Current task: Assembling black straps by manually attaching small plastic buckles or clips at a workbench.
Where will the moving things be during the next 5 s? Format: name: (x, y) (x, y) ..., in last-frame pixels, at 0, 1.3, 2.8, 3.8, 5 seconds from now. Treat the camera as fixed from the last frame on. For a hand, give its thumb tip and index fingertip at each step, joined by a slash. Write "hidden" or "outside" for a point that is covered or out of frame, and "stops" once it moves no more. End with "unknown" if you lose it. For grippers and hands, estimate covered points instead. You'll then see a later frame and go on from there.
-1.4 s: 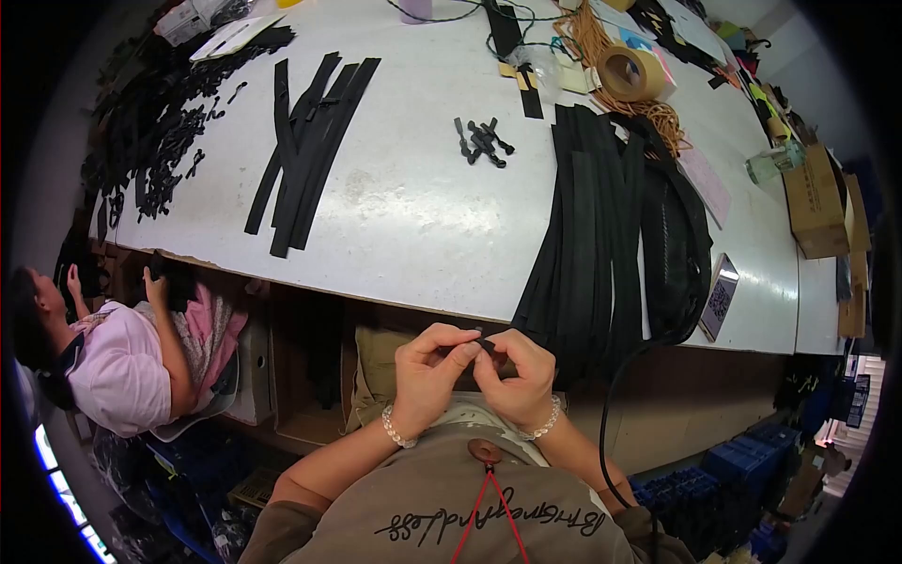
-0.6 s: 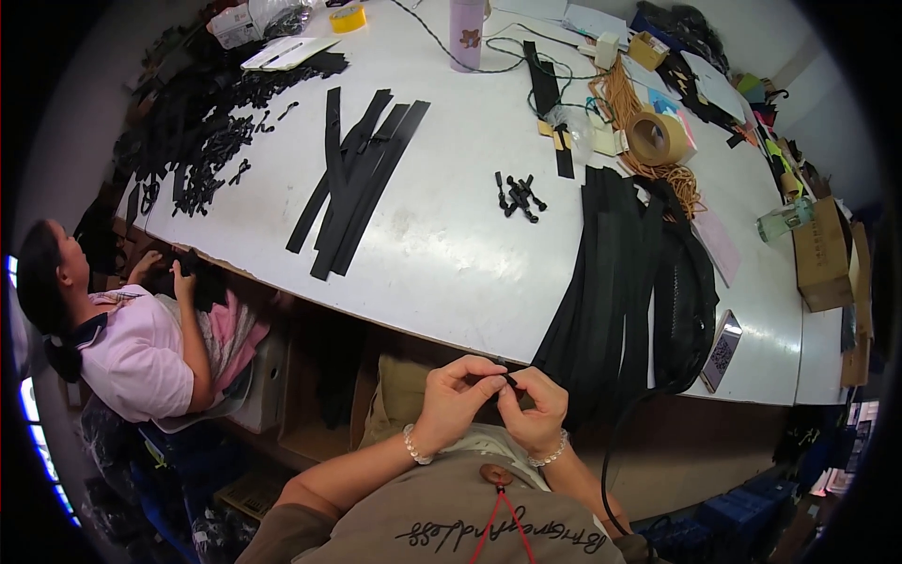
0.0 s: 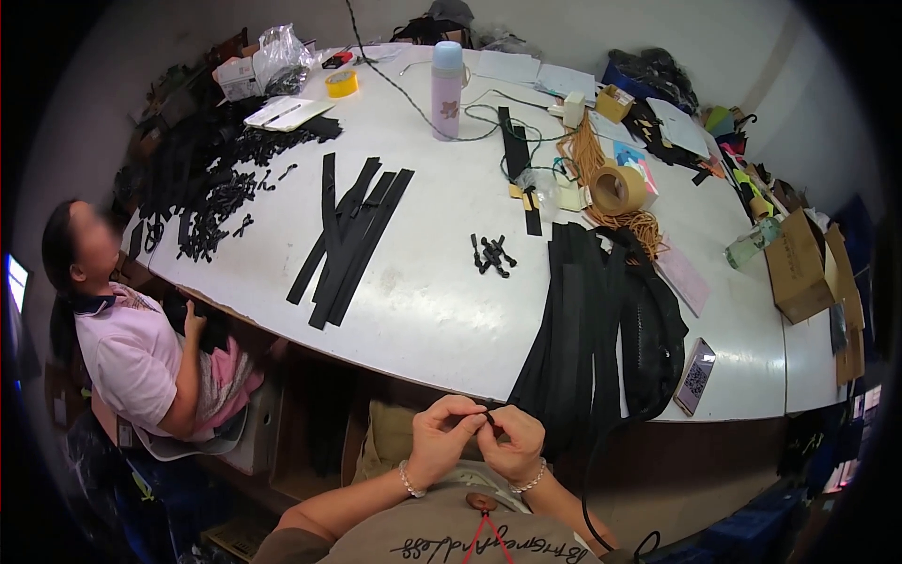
black zipper strap: (490, 420) (487, 448) (484, 447) (493, 453) (492, 462)
left hand: (483, 420)/(482, 412) (498, 417)/(495, 414) (486, 383)/(482, 401) (496, 409)/(499, 383) (487, 422)/(494, 410)
right hand: (485, 421)/(488, 421) (495, 424)/(489, 415) (485, 412)/(480, 409) (503, 408)/(503, 398) (518, 421)/(518, 406)

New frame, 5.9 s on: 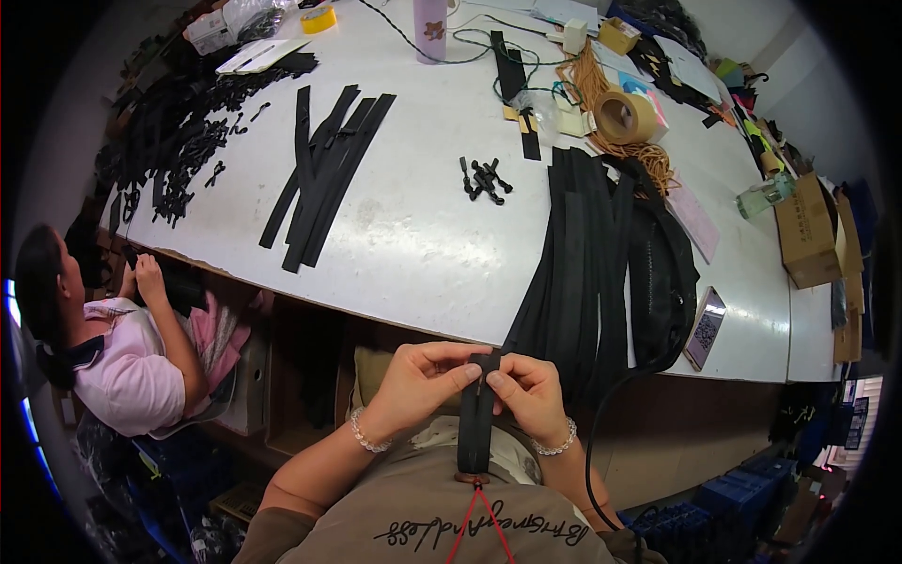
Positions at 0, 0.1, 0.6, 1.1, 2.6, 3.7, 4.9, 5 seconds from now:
black zipper strap: (475, 423) (475, 424) (470, 429) (472, 430) (474, 416) (473, 426) (457, 448) (456, 448)
left hand: (478, 374)/(491, 355) (477, 373)/(489, 356) (464, 371)/(469, 362) (465, 369)/(466, 369) (462, 356)/(466, 356) (465, 359)/(471, 360) (462, 384)/(459, 377) (461, 382)/(460, 377)
right hand: (491, 375)/(491, 388) (488, 378)/(491, 390) (471, 377)/(484, 387) (469, 382)/(483, 392) (486, 358)/(484, 357) (483, 361)/(488, 367) (481, 387)/(476, 384) (481, 388)/(475, 385)

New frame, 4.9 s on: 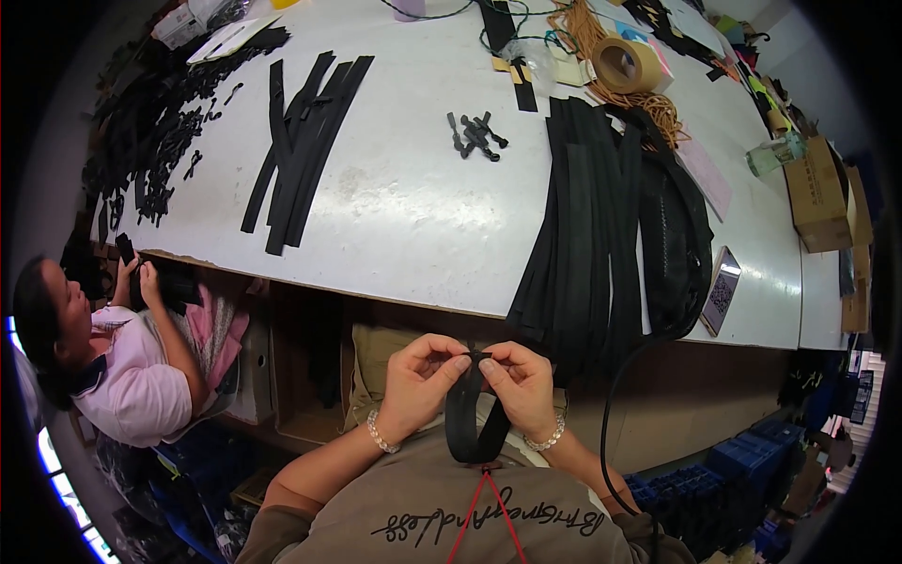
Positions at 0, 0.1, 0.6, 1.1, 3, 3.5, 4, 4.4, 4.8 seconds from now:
black zipper strap: (464, 430) (463, 430) (464, 433) (454, 435) (463, 438) (463, 437) (461, 408) stops
left hand: (465, 361)/(462, 353) (464, 359)/(462, 353) (468, 365)/(479, 345) (466, 362)/(473, 345) (465, 375)/(468, 371) (465, 375)/(468, 370) (459, 328)/(465, 328) (461, 330)/(467, 328) (462, 328)/(473, 333)
right hand: (486, 363)/(480, 360) (485, 364)/(479, 360) (483, 364)/(477, 360) (475, 368)/(475, 357) (491, 377)/(491, 371) (491, 376)/(492, 371) (482, 331)/(481, 336) stops

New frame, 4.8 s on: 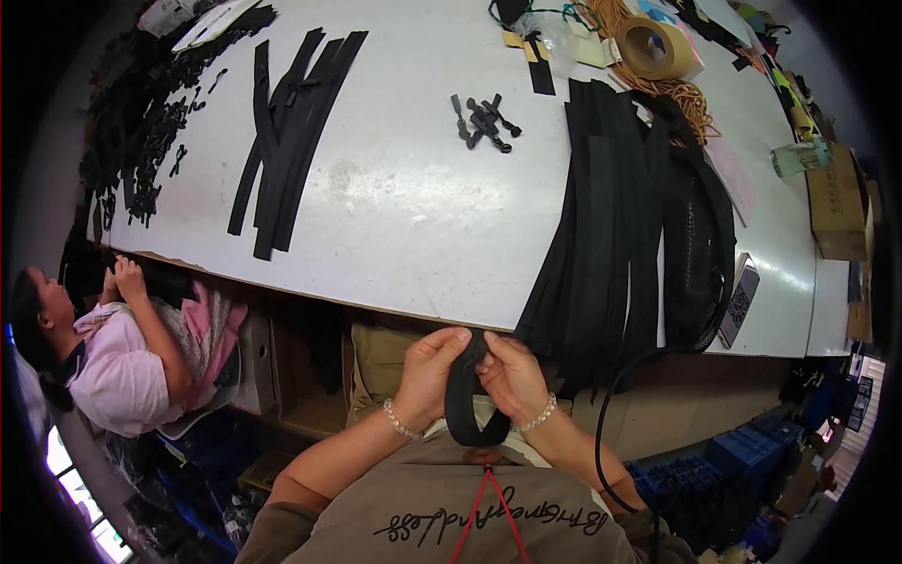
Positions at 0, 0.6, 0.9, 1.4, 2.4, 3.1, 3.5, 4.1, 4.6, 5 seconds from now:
black zipper strap: (461, 416) (458, 417) (473, 417) (485, 408) (472, 429) (471, 428) (471, 428) (495, 391) (508, 371) (505, 385)
left hand: (466, 335)/(479, 340) (464, 335)/(476, 339) (466, 341)/(474, 341) (469, 337)/(475, 337) (466, 358)/(467, 351) (466, 353)/(471, 348) (466, 352)/(472, 349) (500, 305)/(501, 289) (522, 267)/(504, 275) (510, 261)/(507, 275)
right hand: (490, 334)/(492, 341) (492, 334)/(489, 340) (493, 335)/(489, 344) (489, 332)/(487, 343) (493, 359)/(492, 349) (494, 353)/(491, 347) unknown

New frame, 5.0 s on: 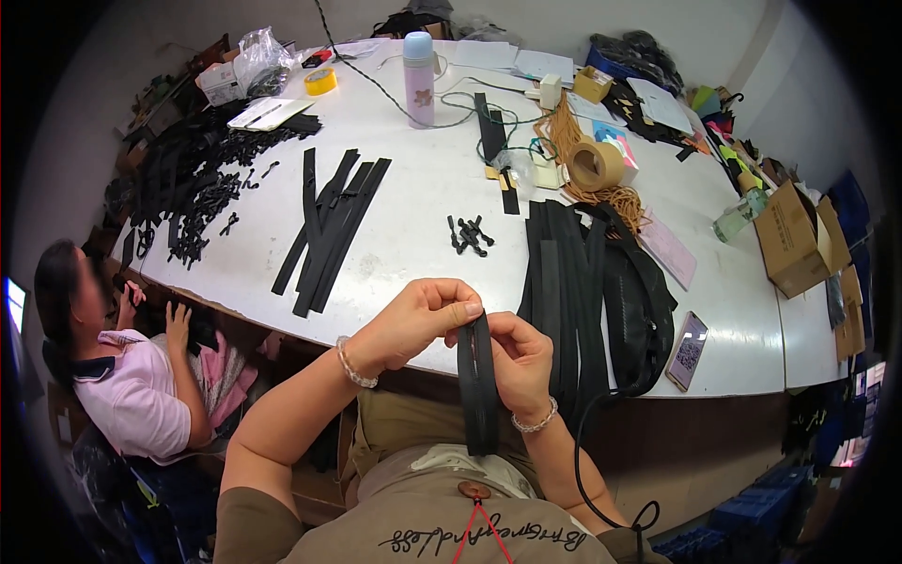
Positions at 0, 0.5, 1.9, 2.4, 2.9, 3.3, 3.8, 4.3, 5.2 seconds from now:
black zipper strap: (479, 391) (483, 368) (461, 351) (454, 362) (441, 357) (440, 354) (438, 351) stops
left hand: (478, 304)/(478, 317) (483, 337)/(494, 337) (466, 287)/(468, 278) (455, 284)/(457, 279) (450, 283)/(453, 280) (447, 283)/(452, 283) (451, 290)/(454, 297) (442, 281)/(448, 286) (446, 283)/(450, 278)
right hand: (477, 342)/(475, 333) (486, 367)/(478, 360) (470, 316)/(466, 314) (462, 312)/(459, 308) (453, 316)/(453, 309) (451, 315)/(451, 311) (455, 316)/(454, 311) (446, 327)/(446, 321) (449, 325)/(449, 318)

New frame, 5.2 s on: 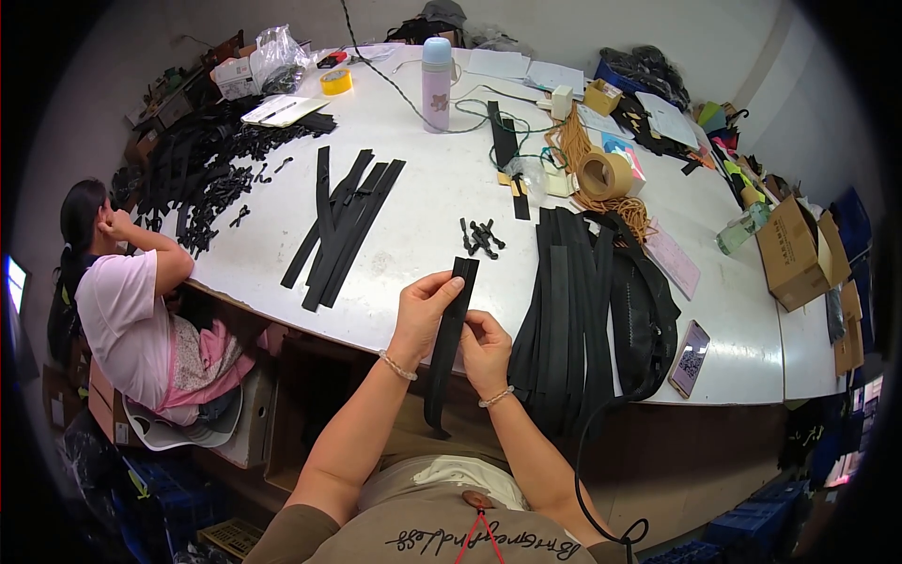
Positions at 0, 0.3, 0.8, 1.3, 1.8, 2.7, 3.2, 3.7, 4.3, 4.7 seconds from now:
black zipper strap: (447, 343) (448, 344) (447, 346) (421, 326) (224, 254) (253, 230) (253, 230) hidden hidden hidden
black zipper strap: (560, 334) (560, 334) (560, 334) (560, 334) (560, 334) (560, 334) (559, 322) (581, 328) (489, 355) (491, 405)
left hand: (460, 282)/(464, 277) (461, 283)/(465, 278) (463, 286)/(467, 280) (415, 276)/(418, 277) (223, 195)/(221, 192) (414, 252)/(423, 241) (493, 249)/(496, 238) (476, 284)/(487, 282) (502, 354)/(509, 369) (498, 400)/(506, 418)
right hand: (460, 325)/(461, 318) (462, 323)/(462, 317) (462, 325)/(462, 316) (465, 323)/(469, 306) (464, 327)/(459, 321) (556, 330)/(580, 317) (560, 330)/(569, 322) (580, 328)/(584, 327) (527, 351)/(532, 336) (540, 348)/(527, 351)

